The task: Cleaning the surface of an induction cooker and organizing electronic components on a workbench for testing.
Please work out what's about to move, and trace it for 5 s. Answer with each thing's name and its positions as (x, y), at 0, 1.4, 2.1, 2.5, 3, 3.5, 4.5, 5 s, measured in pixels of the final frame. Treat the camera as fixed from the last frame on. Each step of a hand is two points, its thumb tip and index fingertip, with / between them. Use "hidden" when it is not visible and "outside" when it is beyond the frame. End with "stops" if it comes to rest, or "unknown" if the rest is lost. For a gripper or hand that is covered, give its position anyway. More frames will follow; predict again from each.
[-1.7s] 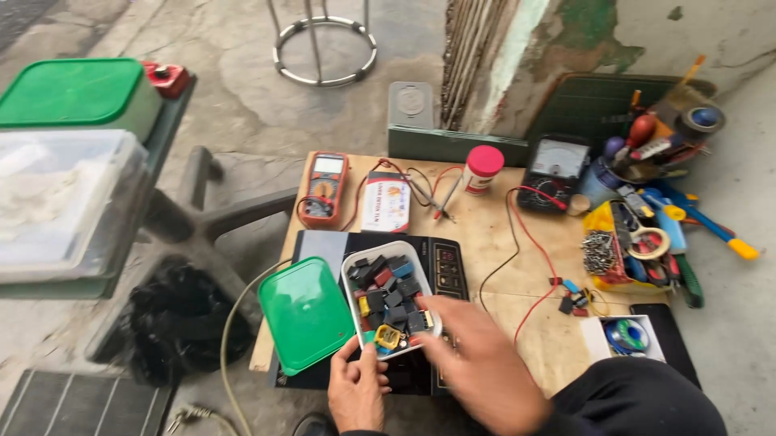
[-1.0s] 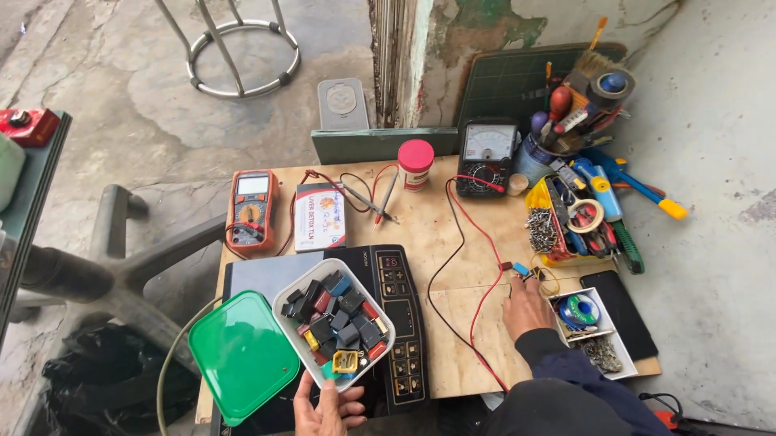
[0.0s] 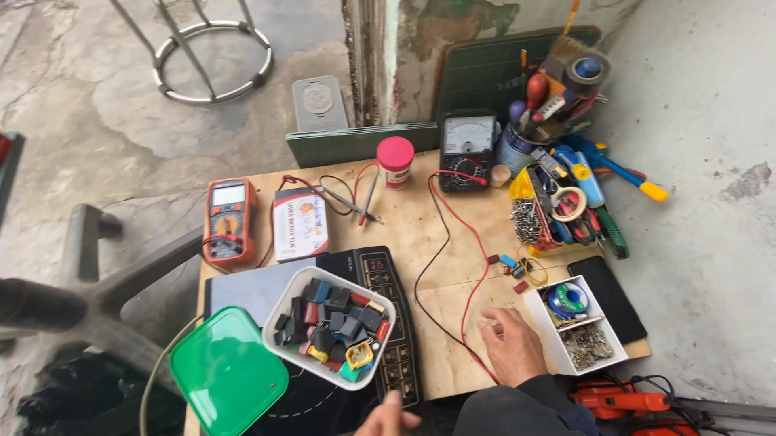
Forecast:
bunch of small red and black capacitors: (517, 276) (504, 296) (485, 307) (477, 309) (457, 307) (465, 315) (487, 337) (485, 321)
small black cylindrical capacitor: hidden hidden hidden (447, 320) (435, 341) (420, 368) (427, 369) (436, 375)
left hand: (409, 386)/(431, 410) (497, 302)/(499, 288) (475, 314)/(470, 303) (453, 322)/(441, 316) (445, 359)/(441, 352) (413, 370)/(418, 345) (423, 370)/(421, 347) (433, 372)/(432, 355)
right hand: (480, 323)/(480, 315) (516, 329)/(512, 304) (489, 308)/(490, 295) (480, 305)/(474, 293) (452, 313)/(455, 306) (467, 312)/(462, 310) (498, 309)/(469, 314) (472, 322)/(483, 318)

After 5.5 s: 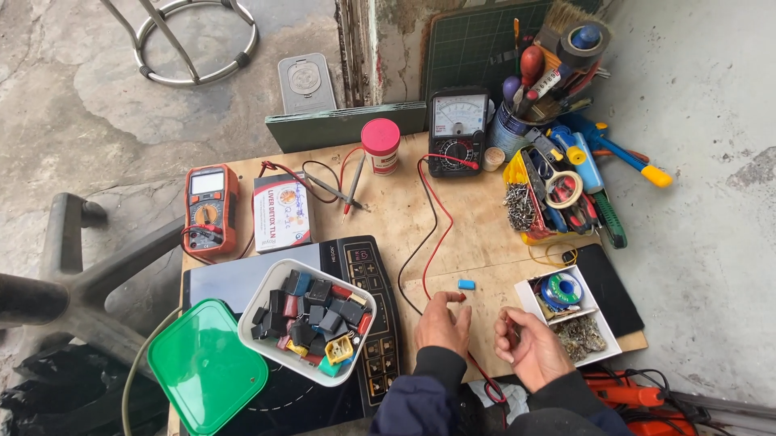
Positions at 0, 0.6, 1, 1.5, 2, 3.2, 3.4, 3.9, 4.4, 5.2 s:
blue box capacitor: (467, 285) (468, 292) (477, 296) (364, 316) (357, 317) (377, 351) (379, 353) (382, 351) (380, 360) (372, 360)
left hand: (465, 309)/(459, 305) (461, 301)/(451, 305) (466, 325)/(459, 330) (443, 369)/(448, 364) (422, 389)/(423, 373) (381, 376)/(382, 371) (380, 381)/(382, 375) (378, 383)/(381, 372) (373, 376)/(369, 363) (365, 372)/(368, 377)
right hand: (508, 311)/(500, 317) (471, 300)/(477, 288) (475, 304)/(478, 308) (372, 319)/(368, 321) (365, 319)/(365, 325) (385, 345)/(393, 356) (386, 348)/(395, 358) (388, 346)/(401, 356) (386, 354)/(396, 363) (385, 350)/(384, 358)

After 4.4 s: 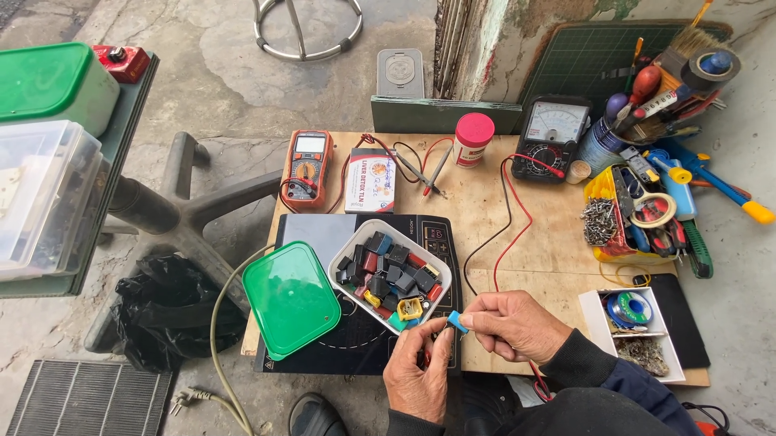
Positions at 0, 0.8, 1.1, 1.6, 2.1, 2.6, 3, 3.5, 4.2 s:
blue box capacitor: (457, 321) (449, 320) (444, 316) (445, 308) (437, 285) (434, 336) (405, 316) (405, 292) (418, 286)
bunch of small red and black capacitors: hidden hidden hidden hidden hidden hidden (495, 313) (502, 314) (481, 326)
small black cylindrical capacitor: (426, 352) hidden hidden hidden (390, 375) hidden hidden hidden (475, 319)
left hand: (449, 333)/(446, 322) (440, 329)/(441, 335) (434, 326)/(436, 330) (426, 327)/(433, 319) (369, 349)/(390, 336) (422, 332)/(426, 328) (401, 325)/(402, 314) (401, 301)/(403, 297) (444, 287)/(471, 267)
right hand: (462, 318)/(469, 329) (462, 315)/(456, 323) (458, 320)/(452, 327) (458, 309)/(455, 318) (447, 292)/(442, 299) (436, 333)/(431, 340) (494, 278)/(468, 293) (511, 280)/(479, 293) (498, 288)/(472, 300)

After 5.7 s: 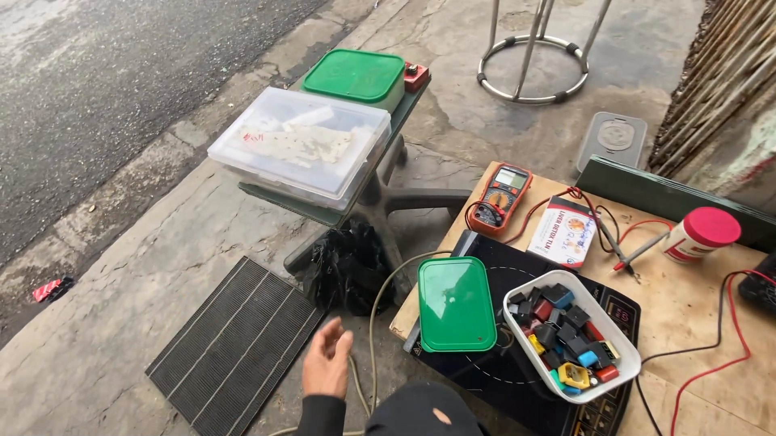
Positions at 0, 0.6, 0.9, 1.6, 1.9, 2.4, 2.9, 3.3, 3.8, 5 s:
green plastic lid: (354, 75) (354, 75) (354, 75) (354, 75) (354, 75) (354, 75) (349, 85) (357, 81) outside outside
white tub of circuit parts: (376, 99) (376, 99) (376, 99) (376, 99) (376, 99) (376, 99) (353, 118) (353, 113) (461, 37) outside
left hand: (347, 333)/(337, 317) (363, 293)/(355, 273) (378, 239)/(387, 246) (430, 310)/(414, 286) (453, 186)/(437, 164) (361, 66)/(336, 52) (324, 59)/(305, 78) (333, 66)/(324, 79) (404, 15)/outside (709, 405)/(690, 391)

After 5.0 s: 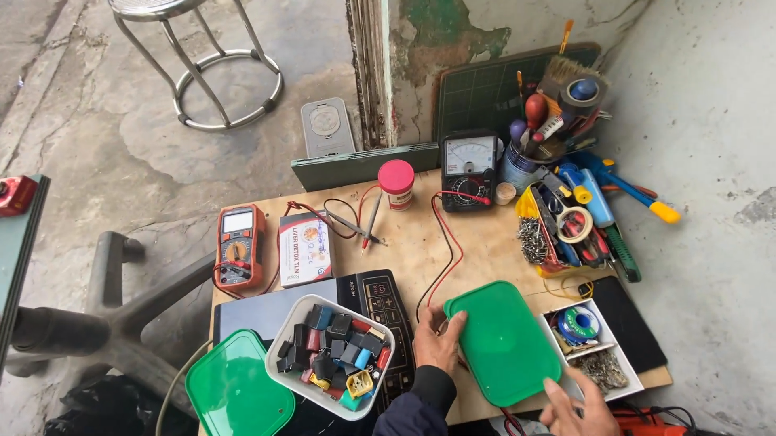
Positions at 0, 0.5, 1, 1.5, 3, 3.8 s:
green plastic lid: (503, 342) (504, 339) (504, 341) (504, 337) (521, 345) hidden
bunch of small red and black capacitors: hidden hidden hidden (567, 392) (572, 400) (560, 373)
left hand: (462, 314)/(452, 308) (462, 314)/(453, 294) (459, 315)/(457, 320) (465, 322)/(460, 333) (507, 380)/(512, 355) unknown
right hand: (549, 382)/(567, 368) (537, 367)/(555, 347) (549, 363)/(552, 346) (555, 361)/(551, 350) (560, 366)/(563, 361) (585, 341)/(539, 342)

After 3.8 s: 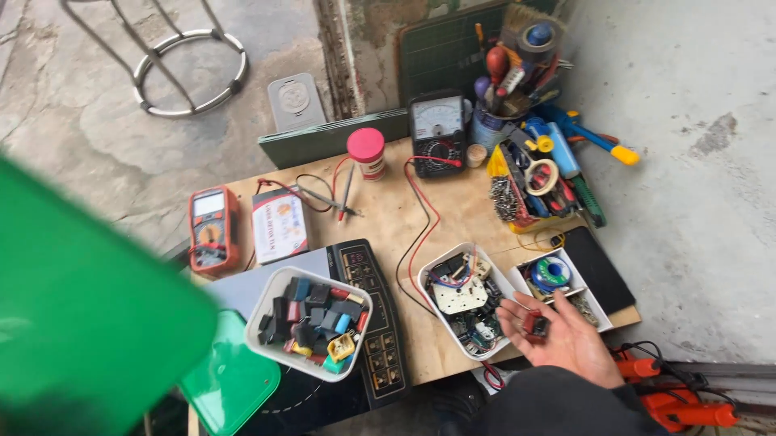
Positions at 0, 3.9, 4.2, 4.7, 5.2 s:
green plastic lid: hidden hidden (467, 313) (476, 299) (474, 305)
right hand: (558, 290)/(515, 297) (516, 299)/(505, 284) (509, 338)/(514, 317) (519, 314)/(526, 290) (523, 322)/(528, 310)

